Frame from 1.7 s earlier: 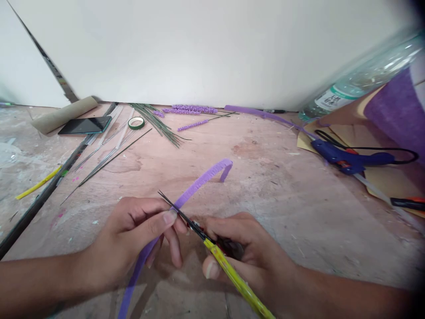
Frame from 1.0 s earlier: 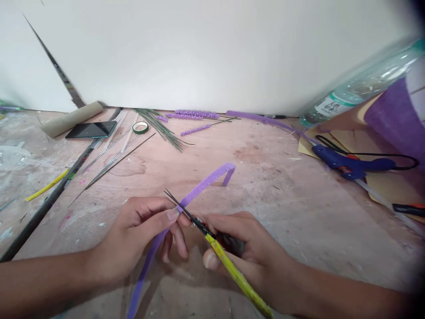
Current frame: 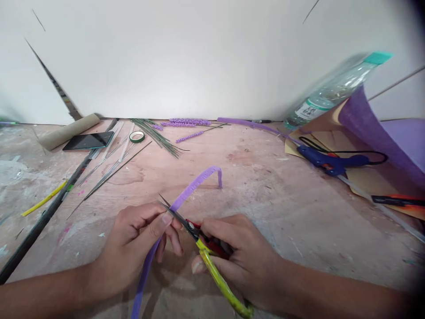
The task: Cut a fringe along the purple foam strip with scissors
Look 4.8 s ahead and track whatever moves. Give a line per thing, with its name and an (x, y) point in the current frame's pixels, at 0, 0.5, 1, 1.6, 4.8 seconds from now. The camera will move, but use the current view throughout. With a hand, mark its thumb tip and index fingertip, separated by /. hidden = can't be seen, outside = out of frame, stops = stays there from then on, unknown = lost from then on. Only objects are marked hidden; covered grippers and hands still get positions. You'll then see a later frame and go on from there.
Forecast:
purple foam strip: (176, 206) (177, 206) (176, 204) (178, 205) (182, 221)
scissors with yellow and red handles: (205, 245) (203, 242) (204, 236) (206, 241) (210, 198)
left hand: (176, 212)/(182, 235) (178, 214)/(184, 235) (178, 214)/(183, 231) (180, 213)/(182, 233) (176, 237)/(190, 249)
right hand: (185, 255)/(217, 255) (186, 259)/(190, 255) (190, 249)/(194, 260) (185, 259)/(206, 259) (188, 194)/(180, 186)

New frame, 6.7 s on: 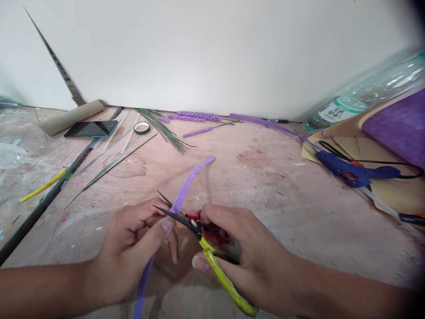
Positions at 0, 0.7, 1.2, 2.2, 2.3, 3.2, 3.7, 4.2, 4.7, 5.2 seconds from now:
left hand: (175, 218)/(180, 260) (174, 218)/(183, 241) (178, 216)/(189, 238) (179, 214)/(186, 238) (178, 213)/(187, 234) (181, 215)/(188, 236) (176, 212)/(181, 244) (177, 213)/(181, 252) (173, 213)/(181, 237) (176, 217)/(186, 242)
right hand: (189, 255)/(217, 251) (187, 259)/(218, 268) (197, 263)/(229, 268) (189, 257)/(225, 259) (189, 262)/(228, 266) (188, 264)/(224, 264) (190, 258)/(229, 257) (191, 259)/(229, 258) (190, 259)/(228, 262) (188, 262)/(230, 262)

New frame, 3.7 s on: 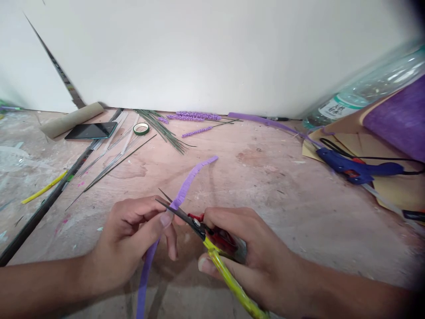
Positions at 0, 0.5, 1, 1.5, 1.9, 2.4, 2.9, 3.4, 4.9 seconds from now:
left hand: (175, 212)/(180, 243) (176, 212)/(180, 251) (172, 212)/(181, 236) (175, 216)/(185, 241) (178, 214)/(185, 232) (176, 211)/(180, 234) (178, 211)/(181, 234) (173, 206)/(180, 226) (172, 207)/(177, 234)

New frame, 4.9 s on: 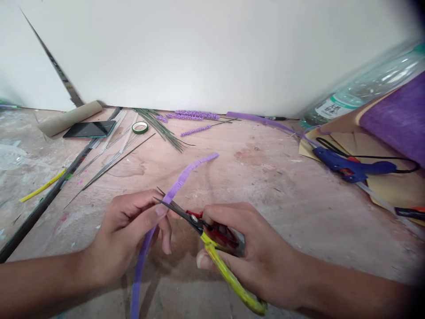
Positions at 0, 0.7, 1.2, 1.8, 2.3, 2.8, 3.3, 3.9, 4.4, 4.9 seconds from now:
purple foam strip: (165, 203) (171, 208) (171, 204) (170, 202) (172, 204) (171, 204) (172, 204) (171, 204) (174, 205) (170, 200)
left hand: (171, 204)/(175, 231) (176, 212)/(183, 234) (176, 209)/(178, 233) (179, 202)/(179, 238) (178, 208)/(179, 245) (180, 209)/(179, 232) (179, 205)/(178, 230) (180, 206)/(173, 236) (181, 209)/(180, 232) (178, 203)/(177, 222)
right hand: (188, 251)/(224, 252) (182, 254)/(219, 256) (186, 249)/(218, 254) (184, 249)/(222, 245) (188, 254)/(224, 247) (189, 254)/(227, 251) (188, 249)/(216, 255) (184, 251)/(224, 246) (183, 249)/(215, 255) (183, 243)/(220, 241)

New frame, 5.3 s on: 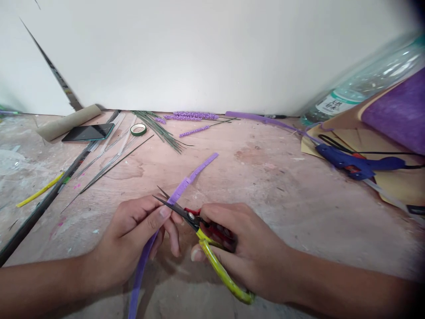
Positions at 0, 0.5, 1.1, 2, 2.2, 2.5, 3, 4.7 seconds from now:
left hand: (178, 205)/(178, 227) (177, 203)/(180, 228) (179, 202)/(184, 224) (178, 202)/(176, 225) (177, 202)/(175, 225) (181, 208)/(176, 234) (176, 208)/(178, 228) (172, 213)/(177, 236)
right hand: (183, 246)/(219, 245) (183, 243)/(215, 249) (184, 237)/(204, 248) (182, 241)/(212, 246) (184, 242)/(215, 250) (184, 247)/(210, 255) (184, 242)/(213, 253) (186, 245)/(209, 262)

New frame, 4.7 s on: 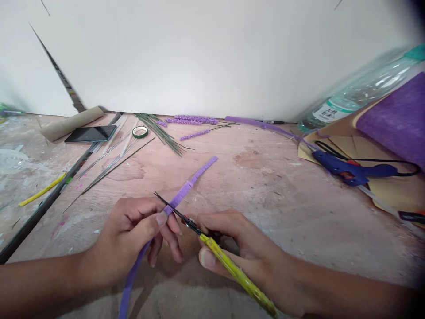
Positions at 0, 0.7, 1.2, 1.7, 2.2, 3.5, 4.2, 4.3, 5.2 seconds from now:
left hand: (173, 214)/(177, 237) (172, 212)/(175, 231) (171, 213)/(176, 236) (176, 214)/(175, 238) (175, 207)/(180, 226) (174, 210)/(180, 234) stops
right hand: (186, 246)/(208, 262) (186, 247)/(207, 263) (188, 257)/(216, 265) (188, 246)/(208, 265) (181, 249)/(218, 249) (185, 253)/(197, 263) (179, 247)/(217, 251) (180, 247)/(217, 252) (181, 248)/(217, 256)

